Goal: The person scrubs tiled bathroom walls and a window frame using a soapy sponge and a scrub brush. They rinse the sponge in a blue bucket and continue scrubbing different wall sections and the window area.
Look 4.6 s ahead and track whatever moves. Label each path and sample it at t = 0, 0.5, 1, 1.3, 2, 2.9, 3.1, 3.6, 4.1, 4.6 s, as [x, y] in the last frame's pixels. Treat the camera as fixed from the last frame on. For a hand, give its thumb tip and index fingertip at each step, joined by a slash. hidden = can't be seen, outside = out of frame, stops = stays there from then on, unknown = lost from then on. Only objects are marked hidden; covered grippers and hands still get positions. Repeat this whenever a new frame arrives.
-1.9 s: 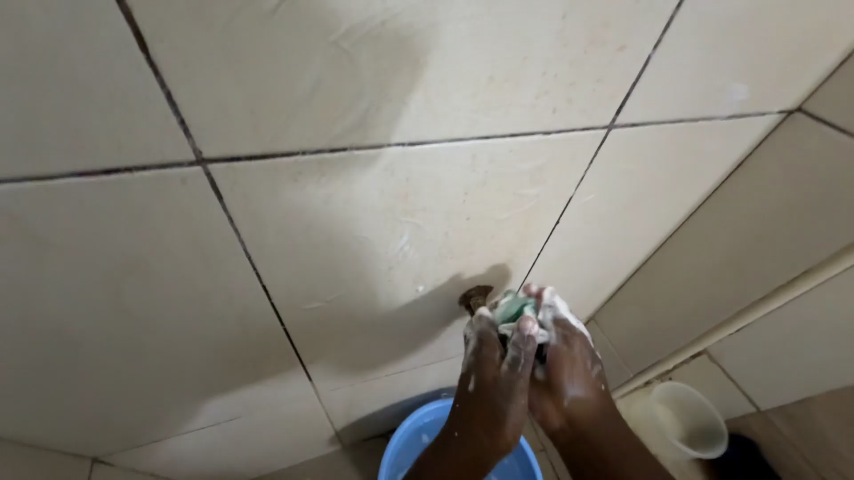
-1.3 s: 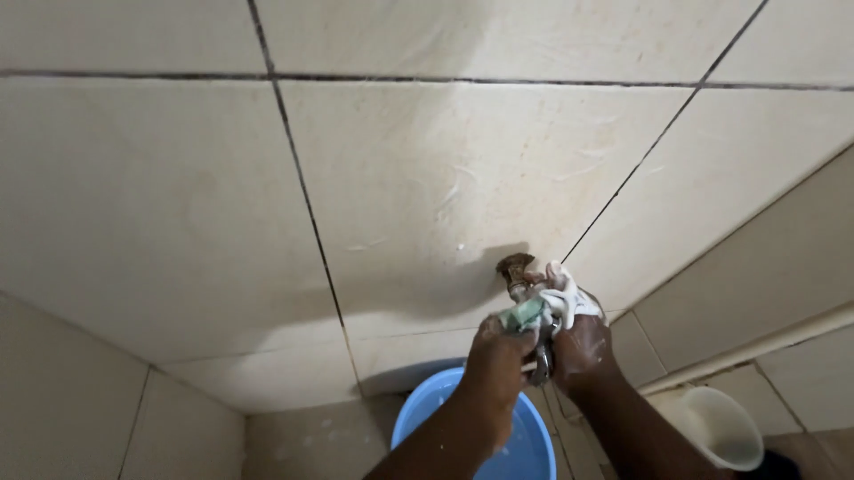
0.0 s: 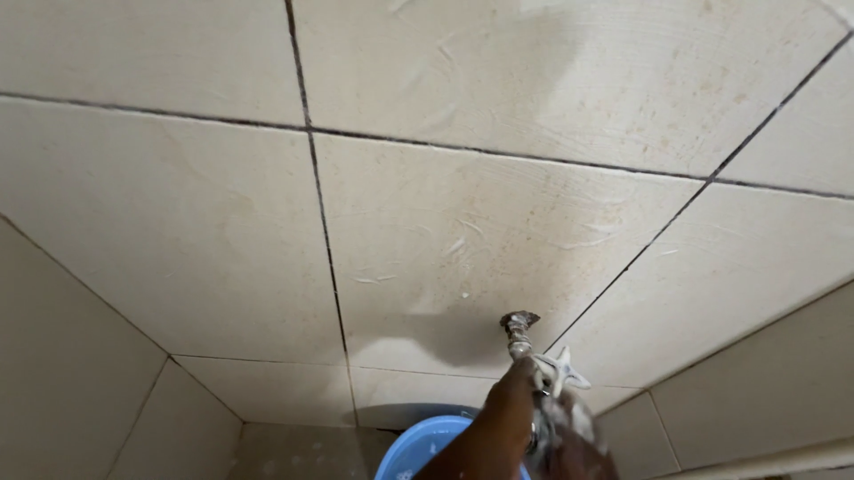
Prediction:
green sponge: hidden hidden [576, 359] [716, 363] [821, 271] [702, 310] outside outside [853, 232] [794, 198]
left hand: [527, 360]/[550, 371] [508, 374]/[505, 360] [564, 333]/[562, 341] [553, 365]/[544, 351] [547, 399]/[529, 370] [576, 411]/[549, 377] [604, 407]/[582, 377] [595, 412]/[578, 381] [638, 390]/[635, 379] [564, 260]/[640, 203]

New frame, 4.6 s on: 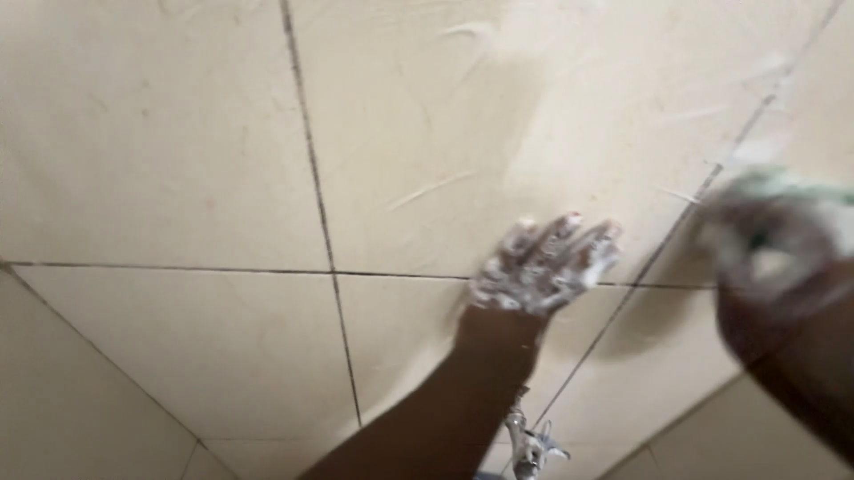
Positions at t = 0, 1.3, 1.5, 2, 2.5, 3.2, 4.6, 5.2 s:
green sponge: [763, 195] [610, 274] [606, 277] [680, 312] [645, 302] [536, 278] [312, 205] [349, 319]
left hand: [541, 262]/[596, 211] [547, 374]/[533, 381] [551, 376]/[546, 371] [548, 356]/[530, 330] [548, 341]/[527, 327] [390, 404]/[382, 394] [312, 354]/[301, 322] [312, 363]/[294, 337]
right hand: [699, 245]/[704, 240] [592, 290]/[610, 285] [598, 303]/[612, 287] [661, 303]/[693, 302] [656, 301]/[653, 302] [544, 300]/[528, 295] [356, 224]/[285, 214] [372, 324]/[338, 314]

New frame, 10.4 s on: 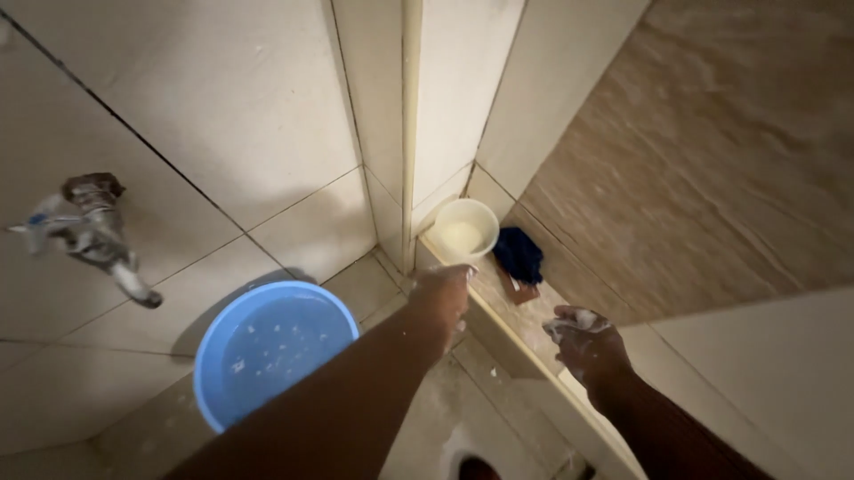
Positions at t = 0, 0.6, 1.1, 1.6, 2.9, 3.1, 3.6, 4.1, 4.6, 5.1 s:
dark navy cloth: [518, 253] [518, 253] [518, 281] [543, 291] [420, 316] [420, 316] [454, 316] [367, 347] [542, 348] [768, 471]
brown scrub brush with pale green bristles: [519, 287] [519, 287] [513, 318] [492, 301] [460, 293] [444, 297] [432, 304] [432, 298] [496, 274] [635, 349]
left hand: [473, 264]/[469, 268] [501, 305]/[497, 304] [529, 339]/[524, 323] [521, 307]/[514, 316] [470, 293]/[472, 302] [465, 291]/[461, 298] [449, 296]/[457, 306] [451, 285]/[467, 287] [491, 255]/[500, 271] [605, 325]/[604, 348]
right hand: [558, 328]/[558, 313] [576, 323]/[578, 322] [543, 311]/[561, 309] [539, 366]/[571, 354] [503, 301]/[492, 308] [502, 313]/[520, 296] [548, 303]/[564, 299] [510, 284]/[491, 288] [565, 272]/[560, 270] [652, 368]/[645, 373]

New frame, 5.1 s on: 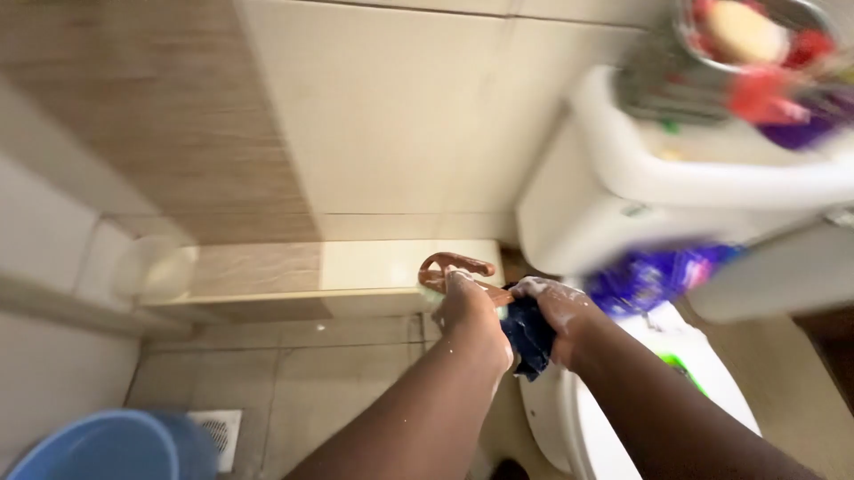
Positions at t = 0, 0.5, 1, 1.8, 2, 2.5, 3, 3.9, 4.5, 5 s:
dark navy cloth: [528, 333] [683, 389] outside outside outside hidden hidden hidden hidden hidden
brown scrub brush with pale green bristles: [460, 280] [549, 317] [585, 334] [639, 298] [609, 231] [525, 292] [492, 263] [515, 265] [358, 312] hidden
pale yellow soap bar: [745, 32] [745, 32] [745, 32] [745, 32] [745, 32] [745, 32] [698, 285] [645, 227] [523, 401] outside
left hand: [463, 270]/[478, 290] [556, 321]/[538, 340] [598, 340]/[558, 351] [637, 268]/[650, 286] [612, 194]/[630, 212] [526, 250]/[545, 255] [514, 241]/[511, 247] [521, 252]/[531, 243] [316, 349]/[365, 302] unknown
right hand: [517, 287]/[514, 294] [643, 360]/[635, 357] [682, 432]/[687, 420] [798, 316]/[755, 304] outside/[807, 237] [850, 262]/[770, 246] [722, 277]/[705, 229] [616, 273]/[626, 221] [473, 286]/[429, 261] unknown

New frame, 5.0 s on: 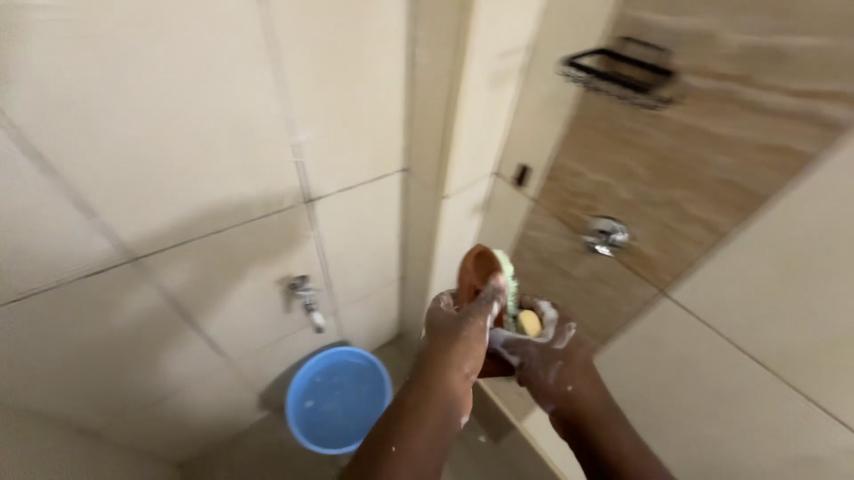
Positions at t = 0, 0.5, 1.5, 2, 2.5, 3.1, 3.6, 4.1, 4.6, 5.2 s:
brown scrub brush with pale green bristles: [486, 296] [225, 343] [260, 408] [375, 401] [409, 384] [404, 383] [389, 374] [377, 374] [382, 383] [375, 382]
pale yellow soap bar: [528, 321] [320, 308] [341, 374] [446, 408] hidden hidden hidden [437, 348] [372, 367] [364, 361]
left hand: [483, 279]/[493, 300] [194, 351]/[214, 339] [237, 423]/[254, 400] [364, 400]/[369, 399] [399, 390]/[400, 393] [390, 385]/[393, 372] [374, 383]/[377, 372] [367, 384]/[364, 380] [361, 374]/[370, 364] [358, 374]/[364, 366]
right hand: [498, 326]/[517, 310] [272, 280]/[269, 284] [324, 385]/[330, 388] [432, 400]/[426, 405] [431, 371]/[428, 375] [393, 361]/[396, 357] [424, 379]/[417, 367] [440, 355]/[430, 340] [360, 378]/[356, 371] [352, 373]/[353, 367]

